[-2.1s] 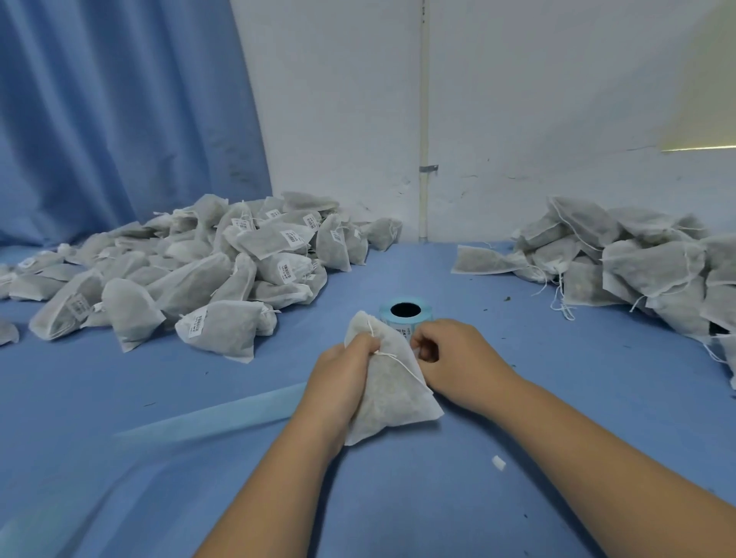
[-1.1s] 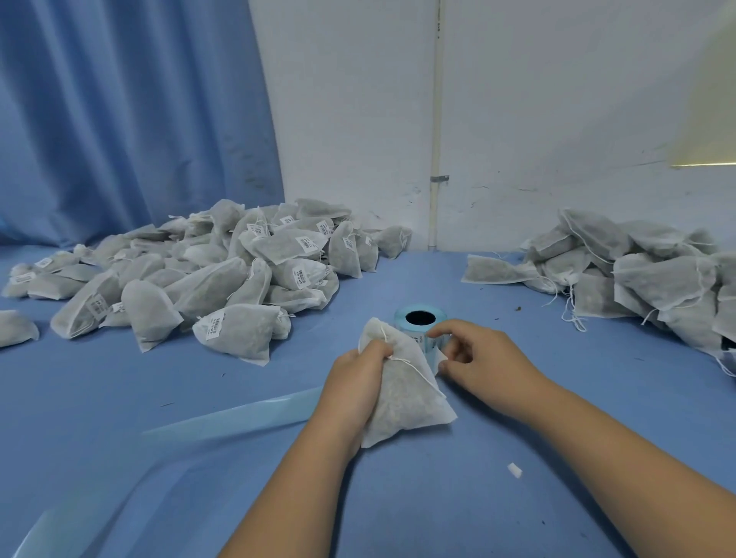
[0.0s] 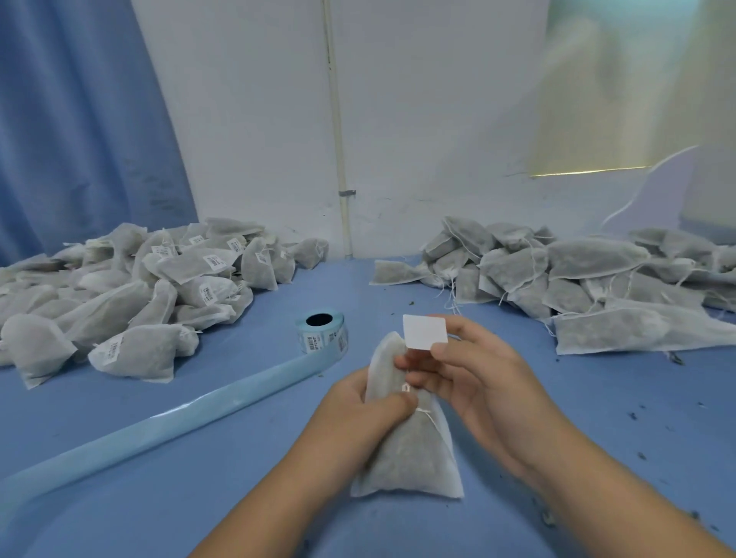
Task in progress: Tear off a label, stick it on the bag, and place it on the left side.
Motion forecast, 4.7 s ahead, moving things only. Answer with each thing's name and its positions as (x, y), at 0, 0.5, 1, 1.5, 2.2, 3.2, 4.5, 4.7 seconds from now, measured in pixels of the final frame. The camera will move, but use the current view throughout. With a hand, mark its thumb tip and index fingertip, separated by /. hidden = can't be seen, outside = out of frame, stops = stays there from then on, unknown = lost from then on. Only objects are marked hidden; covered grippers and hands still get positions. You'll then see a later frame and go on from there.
white non-woven drawstring bag: (411, 435) (395, 407) (386, 400) (401, 408) (401, 413) (321, 366) hidden hidden
white barcode label: (424, 333) (430, 344) (403, 370) (408, 376) (406, 381) (310, 331) hidden hidden
left hand: (417, 396)/(421, 396) (398, 387)/(397, 374) (407, 380)/(392, 373) (399, 382)/(416, 378) (400, 368)/(406, 368) (286, 322)/(319, 336) (355, 340)/(365, 349) (456, 352)/(465, 350)
right hand: (427, 348)/(409, 328) (438, 360)/(442, 357) (408, 387)/(405, 383) (409, 378)/(402, 377) (403, 370)/(411, 349) (308, 367)/(310, 367) (416, 335)/(395, 326) (487, 353)/(465, 342)

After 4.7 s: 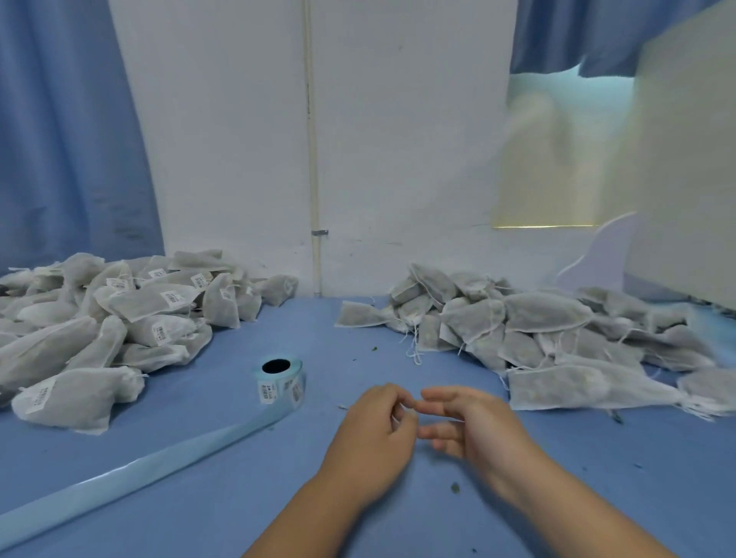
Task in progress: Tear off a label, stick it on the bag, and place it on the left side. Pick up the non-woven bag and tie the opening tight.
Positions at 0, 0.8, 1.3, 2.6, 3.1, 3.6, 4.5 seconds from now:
white non-woven drawstring bag: (558, 387) (541, 383) (437, 389) (439, 452) (423, 436) (410, 428) (389, 437)
left hand: (410, 410)/(418, 409) (425, 424)/(438, 424) (480, 402)/(468, 362) (466, 464)/(458, 438) (433, 427)/(430, 424) (410, 421)/(413, 390) (459, 463)/(478, 426)
right hand: (441, 410)/(420, 399) (560, 391)/(565, 379) (459, 398)/(451, 372) (456, 432)/(436, 432) (451, 425)/(440, 433) (467, 436)/(463, 448) (466, 430)/(461, 445)

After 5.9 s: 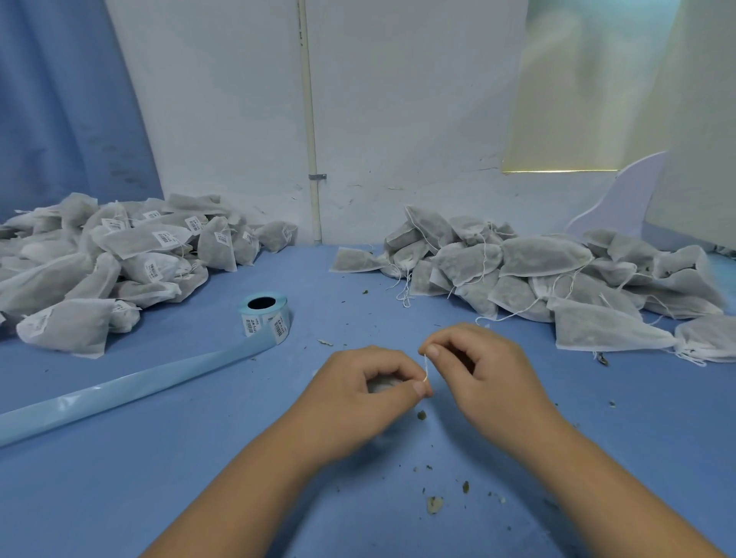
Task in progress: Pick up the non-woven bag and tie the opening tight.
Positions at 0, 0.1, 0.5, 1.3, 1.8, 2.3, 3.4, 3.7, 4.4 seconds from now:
white non-woven drawstring bag: (383, 387) (388, 388) (386, 379) (387, 412) (388, 437) (384, 463) (372, 470) stops
left hand: (426, 383)/(433, 391) (431, 385)/(436, 392) (424, 370)/(438, 382) (411, 359)/(414, 372) (394, 347)/(388, 362) (395, 358)/(390, 371) (418, 362)/(417, 385) (417, 357)/(420, 381) (415, 347)/(411, 373)
right hand: (427, 349)/(421, 358) (432, 346)/(424, 353) (435, 340)/(428, 350) (424, 356)/(425, 373) (428, 345)/(422, 359) (412, 357)/(417, 374) (421, 379)/(422, 389) (425, 381)/(420, 389) (412, 364)/(418, 364)

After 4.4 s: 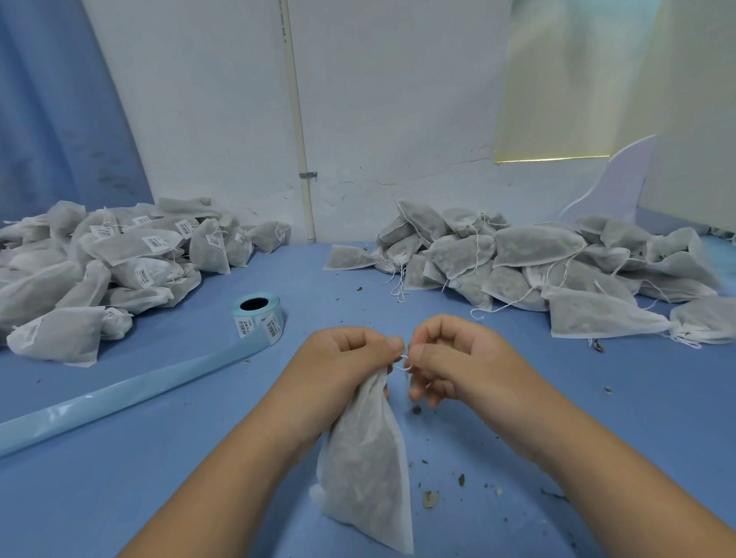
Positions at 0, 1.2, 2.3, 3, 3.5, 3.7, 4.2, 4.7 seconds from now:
white non-woven drawstring bag: (367, 466) (364, 466) (362, 462) (360, 466) (360, 467) (348, 456) (353, 459) (388, 432)
left hand: (405, 342)/(401, 368) (404, 357)/(413, 365) (401, 355)/(390, 377) (403, 351)/(395, 377) (408, 348)/(405, 374) (387, 342)/(385, 363) (398, 351)/(395, 373) (412, 377)/(384, 395)
right hand: (402, 359)/(408, 359) (405, 365)/(403, 380) (397, 367)/(406, 373) (409, 367)/(420, 386) (433, 327)/(440, 339) (435, 333)/(452, 348) (454, 336)/(473, 342) (467, 311)/(471, 320)

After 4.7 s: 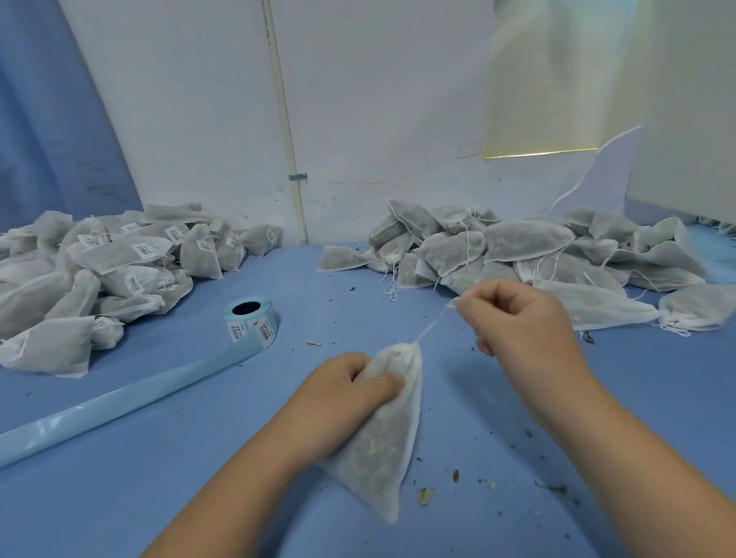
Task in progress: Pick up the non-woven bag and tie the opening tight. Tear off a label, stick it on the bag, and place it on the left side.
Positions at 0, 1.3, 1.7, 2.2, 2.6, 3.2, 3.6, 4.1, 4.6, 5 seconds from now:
white non-woven drawstring bag: (381, 431) (221, 368) (221, 381) (224, 381) (224, 382) (225, 381) (226, 381) (222, 381) (220, 379) (298, 411)
white barcode label: hidden hidden hidden hidden hidden (257, 331) (255, 331) (267, 329) (304, 329) (287, 327)
left hand: (403, 375)/(376, 394) (204, 329)/(212, 346) (202, 342)/(204, 360) (205, 344)/(197, 361) (204, 342)/(195, 361) (204, 343)/(201, 359) (204, 343)/(204, 357) (204, 344)/(195, 361) (197, 340)/(192, 360) (298, 352)/(301, 368)
right hand: (455, 307)/(459, 316) (339, 403)/(317, 393) (259, 332)/(267, 324) (246, 327)/(268, 329) (245, 326)/(269, 329) (246, 326)/(273, 335) (247, 325)/(273, 336) (269, 333)/(271, 339) (314, 337)/(316, 342) (293, 345)/(283, 349)

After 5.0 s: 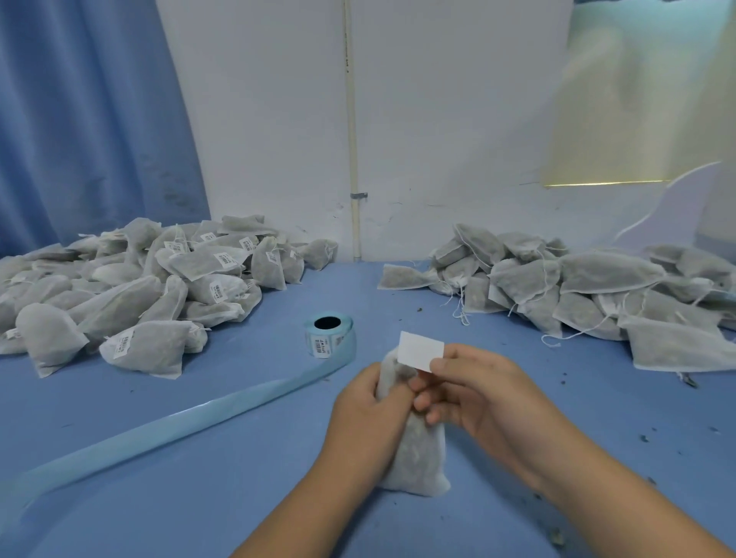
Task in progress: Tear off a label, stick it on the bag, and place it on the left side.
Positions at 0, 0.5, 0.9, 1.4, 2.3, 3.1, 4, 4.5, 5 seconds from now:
white non-woven drawstring bag: (414, 435) (440, 437) (424, 414) (408, 392) (414, 393) (432, 419) (407, 419) (350, 369) (278, 333)
white barcode label: (420, 351) (448, 343) (454, 346) (437, 378) (427, 392) (437, 391) (411, 384) (339, 335) hidden
left hand: (413, 375)/(412, 391) (444, 419)/(455, 381) (423, 397)/(423, 369) (429, 388)/(413, 383) (428, 403)/(476, 380) (430, 392)/(434, 374) (396, 365)/(412, 377) (306, 330)/(337, 338) (223, 345)/(239, 340)
right hand: (431, 370)/(412, 372) (456, 355)/(436, 351) (465, 358)/(466, 346) (442, 387)/(440, 364) (429, 399)/(416, 364) (430, 381)/(435, 390) (399, 403)/(405, 410) (348, 384)/(351, 385) (287, 337)/(284, 347)

